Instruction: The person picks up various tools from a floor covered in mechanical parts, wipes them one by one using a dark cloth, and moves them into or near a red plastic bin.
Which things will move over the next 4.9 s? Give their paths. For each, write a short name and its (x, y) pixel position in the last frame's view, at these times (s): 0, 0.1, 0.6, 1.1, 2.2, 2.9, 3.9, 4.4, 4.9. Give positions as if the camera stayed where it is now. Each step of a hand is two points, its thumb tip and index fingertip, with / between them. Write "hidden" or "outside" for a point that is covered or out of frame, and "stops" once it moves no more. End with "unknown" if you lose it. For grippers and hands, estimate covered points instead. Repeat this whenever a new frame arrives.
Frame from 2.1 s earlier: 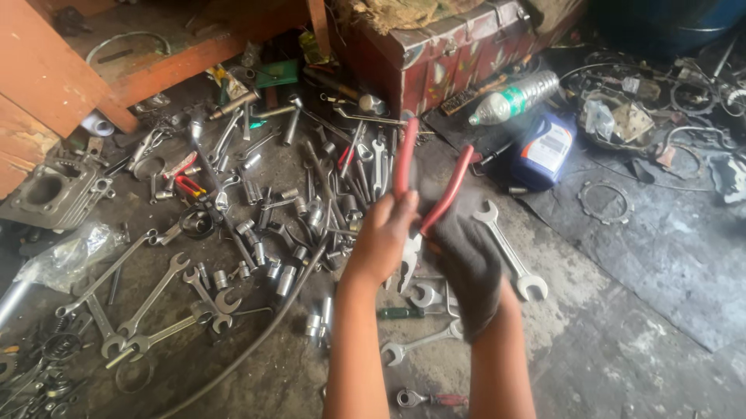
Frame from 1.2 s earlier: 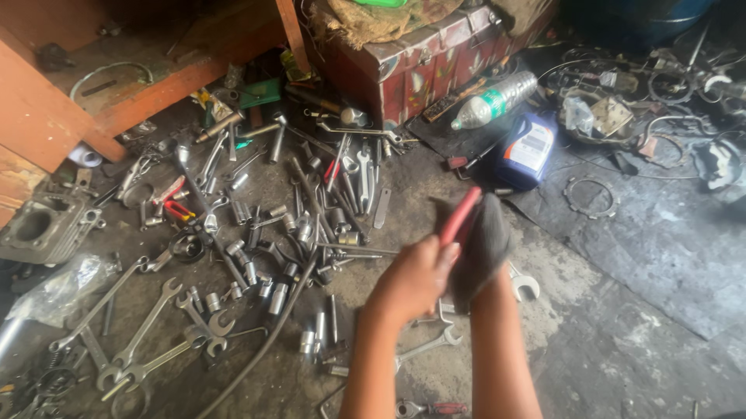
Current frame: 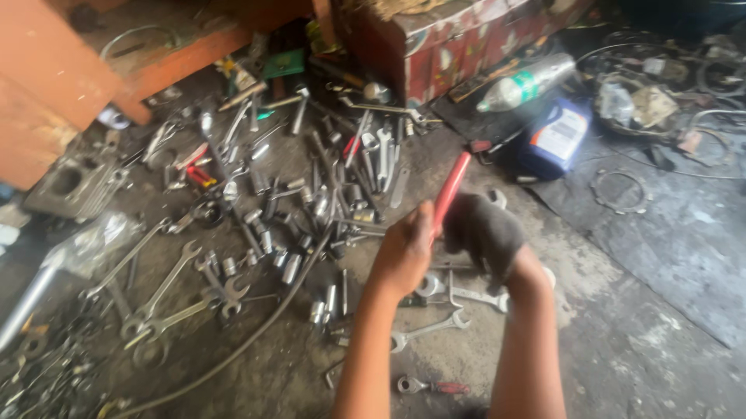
red-handled pliers with slim curved grips: (439, 215) (432, 199) (421, 213) (434, 218) (401, 216) (422, 239) hidden hidden hidden
red-handled combination pliers with thick grips: hidden hidden hidden hidden hidden hidden hidden (196, 253) (378, 215)
dark grey cloth: (484, 230) (466, 236) (456, 231) (467, 214) (430, 250) (466, 206) (420, 256) (370, 275) (444, 250)
left hand: (431, 206)/(442, 229) (429, 200)/(434, 214) (429, 198)/(431, 203) (435, 217)/(434, 221) (403, 221)/(402, 228) (418, 242)/(419, 236) outside (235, 289)/(193, 265) (402, 244)/(384, 224)
right hand: (454, 207)/(441, 222) (440, 220)/(435, 206) (432, 186)/(420, 180) (452, 175)/(425, 167) (400, 214)/(389, 219) (461, 177)/(455, 179) (439, 227)/(424, 232) (346, 286)/(350, 280) (401, 248)/(400, 242)

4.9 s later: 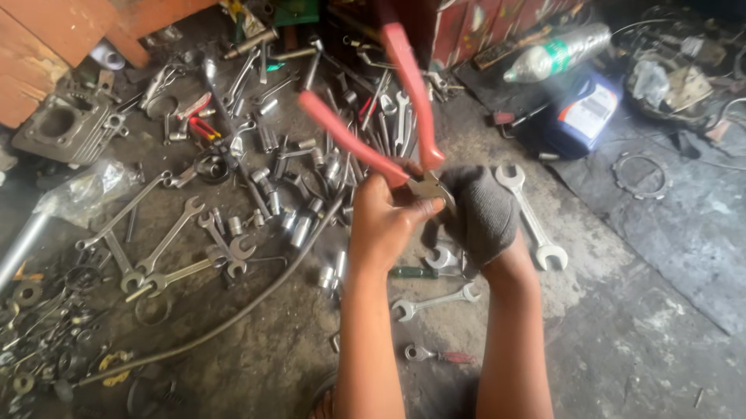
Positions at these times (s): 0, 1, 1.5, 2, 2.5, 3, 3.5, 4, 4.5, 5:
red-handled combination pliers with thick grips: (414, 169) (408, 169) (403, 171) (392, 162) (387, 161) (391, 164) (395, 173) (280, 203) (191, 260) outside
dark grey cloth: (484, 212) (446, 212) (448, 207) (435, 197) (429, 218) (430, 215) (442, 222) (403, 225) (440, 214) (512, 216)
left hand: (438, 203)/(420, 180) (411, 176)/(410, 173) (420, 179)/(410, 180) (401, 161)/(341, 144) (383, 164)/(392, 161) (392, 167)/(399, 165) (376, 163)/(363, 132) (252, 220)/(236, 183) (170, 277)/(147, 268) outside
right hand: (437, 206)/(436, 200) (442, 183)/(432, 184) (430, 212)/(430, 189) (425, 184)/(418, 184) (420, 188)/(411, 196) (422, 190)/(414, 196) (438, 184)/(429, 186) (408, 195)/(391, 198) (436, 197)/(445, 182) (505, 201)/(496, 190)

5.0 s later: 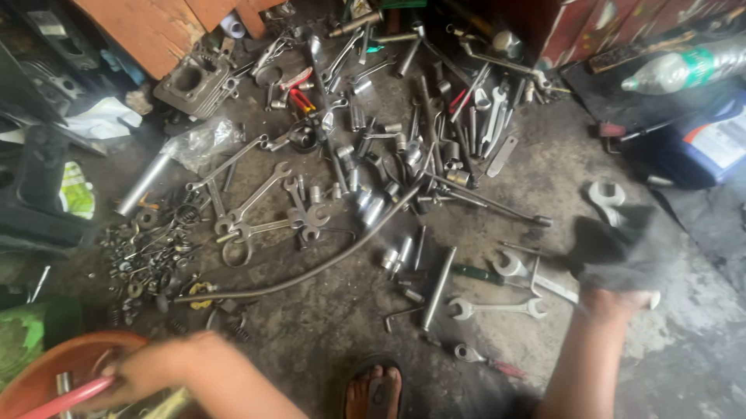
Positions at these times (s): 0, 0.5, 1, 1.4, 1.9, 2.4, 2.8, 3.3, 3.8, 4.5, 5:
red-handled combination pliers with thick grips: (93, 390) (102, 356) hidden hidden hidden hidden hidden hidden hidden hidden hidden
dark grey cloth: (624, 250) (639, 252) (643, 258) (667, 268) (562, 242) (561, 215) (570, 206) (571, 209) (539, 232) (557, 152) (556, 126)
large double open-end wrench: (614, 219) (614, 219) (614, 219) (642, 247) (592, 212) (638, 168) (666, 149) (627, 150) (543, 177) (490, 198) (526, 223)
left hand: (87, 393)/(80, 416) (199, 233)/(141, 248) (311, 186)/(300, 165) (315, 192)/(309, 175) (401, 182)/(410, 182) (483, 181)/(493, 169) (549, 150)/(558, 145) (578, 155)/(574, 154) (516, 162)/(524, 167) (467, 175)/(483, 175) (495, 201)/(499, 207)
right hand: (619, 232)/(609, 216) (653, 251)/(635, 239) (622, 275)/(643, 268) (608, 260)/(631, 269) (566, 230)/(569, 228) (579, 185)/(551, 185) (592, 187)/(560, 183) (585, 195)/(561, 197) (549, 206)/(530, 214) (599, 155)/(573, 143) (591, 136)/(562, 113)

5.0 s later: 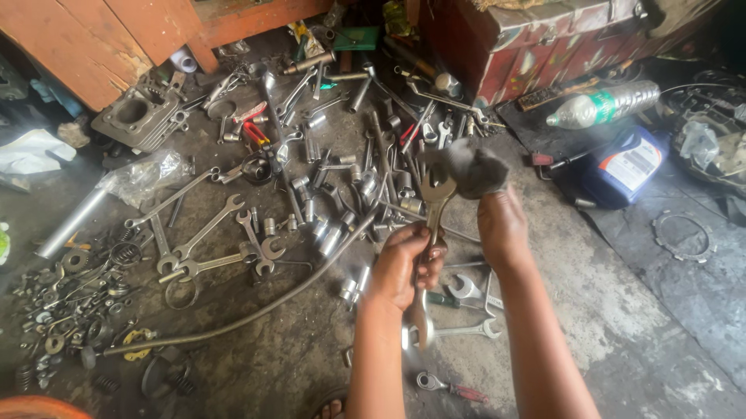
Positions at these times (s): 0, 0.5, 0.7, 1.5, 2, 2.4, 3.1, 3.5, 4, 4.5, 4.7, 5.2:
dark grey cloth: (472, 169) (422, 193) (460, 210) (473, 194) (491, 216) (489, 209) (478, 208) (463, 203) (467, 218) (488, 237) (462, 243) (447, 247)
large double open-end wrench: (429, 247) (412, 254) (414, 245) (465, 215) (461, 233) (462, 245) (458, 241) (447, 250) (439, 255) (393, 216) (380, 210) (366, 199)
left hand: (429, 233)/(432, 239) (406, 225)/(414, 229) (411, 221)/(424, 224) (453, 235)/(454, 215) (465, 245)/(469, 239) (462, 244)/(467, 212) (464, 242)/(460, 246) (457, 239)/(458, 233) (446, 235)/(449, 233) (362, 197)/(372, 192) (370, 197)/(352, 194) (347, 189)/(354, 199)
right hand: (497, 177)/(476, 159) (454, 216)/(431, 209) (506, 200)/(468, 202) (450, 193)/(461, 177) (500, 174)/(485, 180) (527, 178)/(493, 175) (502, 182)/(479, 185) (482, 201)/(475, 190) (487, 192)/(468, 187) (511, 200)/(485, 203) (481, 207)/(462, 204) (458, 230)/(449, 218)

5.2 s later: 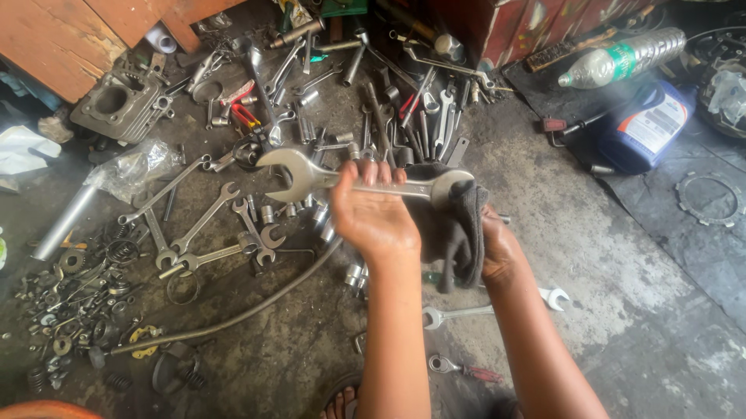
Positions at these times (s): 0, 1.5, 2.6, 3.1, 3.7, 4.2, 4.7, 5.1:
dark grey cloth: (455, 227) (496, 195) (493, 206) (478, 193) (481, 186) (564, 165) (455, 186) (421, 175)
large double open-end wrench: (367, 183) (408, 202) (425, 219) (414, 208) (418, 214) (239, 314) (177, 380) outside
left hand: (346, 174)/(355, 184) (369, 183)/(420, 190) (416, 202)/(443, 210) (397, 193)/(424, 195) (395, 198)/(413, 177) (194, 312)/(211, 297) outside (255, 236)/(248, 234)
right hand: (466, 209)/(455, 196) (487, 189)/(495, 162) (501, 171)/(492, 165) (474, 181)/(477, 172) (528, 162)/(500, 154) (621, 150)/(575, 149) (498, 161)/(461, 150) (477, 156)/(433, 154)

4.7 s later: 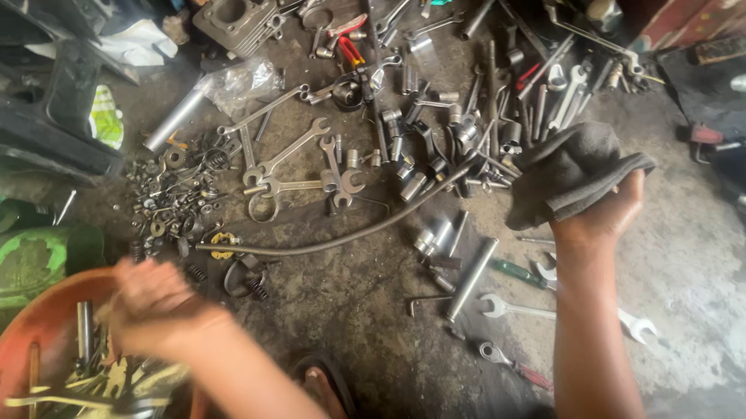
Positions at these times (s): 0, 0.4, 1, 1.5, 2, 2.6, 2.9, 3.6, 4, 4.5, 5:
dark grey cloth: (574, 172) (539, 150) (361, 200) (474, 208) (329, 334) outside outside outside outside outside outside
large double open-end wrench: (237, 286) (181, 327) (80, 401) stops
small chrome socket: hidden hidden hidden (321, 252) (252, 370) outside outside outside outside outside outside
left hand: (102, 280)/(125, 302) (331, 173)/(325, 168) (355, 222)/(343, 212) (330, 251)/(291, 245) (242, 378)/(238, 345) outside outside outside outside outside outside
right hand: (646, 155)/(598, 131) (622, 143)/(564, 128) (406, 168)/(375, 158) (512, 181)/(471, 172) (349, 332)/(318, 318) outside outside outside outside outside outside

